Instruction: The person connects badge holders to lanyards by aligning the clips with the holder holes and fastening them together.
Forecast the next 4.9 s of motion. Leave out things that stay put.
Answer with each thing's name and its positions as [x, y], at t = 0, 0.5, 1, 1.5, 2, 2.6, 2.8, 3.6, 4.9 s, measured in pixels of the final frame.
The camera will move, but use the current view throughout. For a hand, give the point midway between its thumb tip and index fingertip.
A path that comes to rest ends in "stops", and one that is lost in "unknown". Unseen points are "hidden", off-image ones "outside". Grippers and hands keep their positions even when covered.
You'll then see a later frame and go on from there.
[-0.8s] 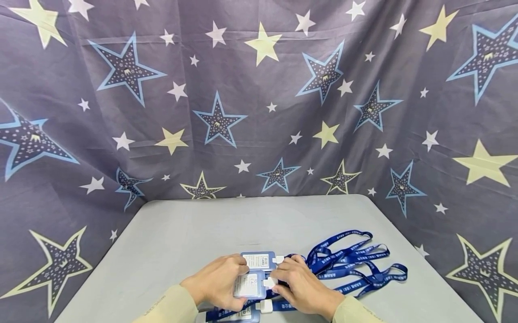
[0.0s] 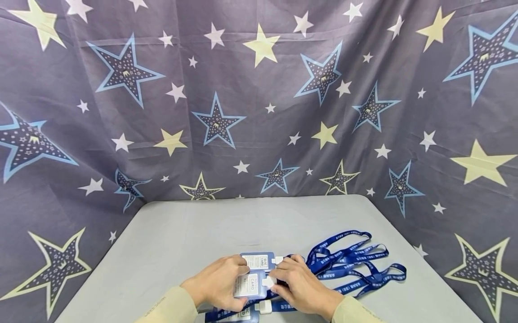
blue badge holder with white card: [249, 285] [245, 282] [237, 279] [230, 277] [226, 272] [221, 267] [219, 265] [215, 260] [205, 255]
blue lanyard with white clip: [319, 255] [317, 254] [315, 252] [310, 253] [306, 253] [300, 253] [298, 253] [295, 253] [287, 250]
left hand: [242, 286] [238, 282] [232, 279] [225, 278] [221, 273] [217, 266] [216, 264] [210, 258] [199, 253]
right hand: [263, 281] [265, 276] [270, 272] [274, 272] [276, 270] [278, 269] stops

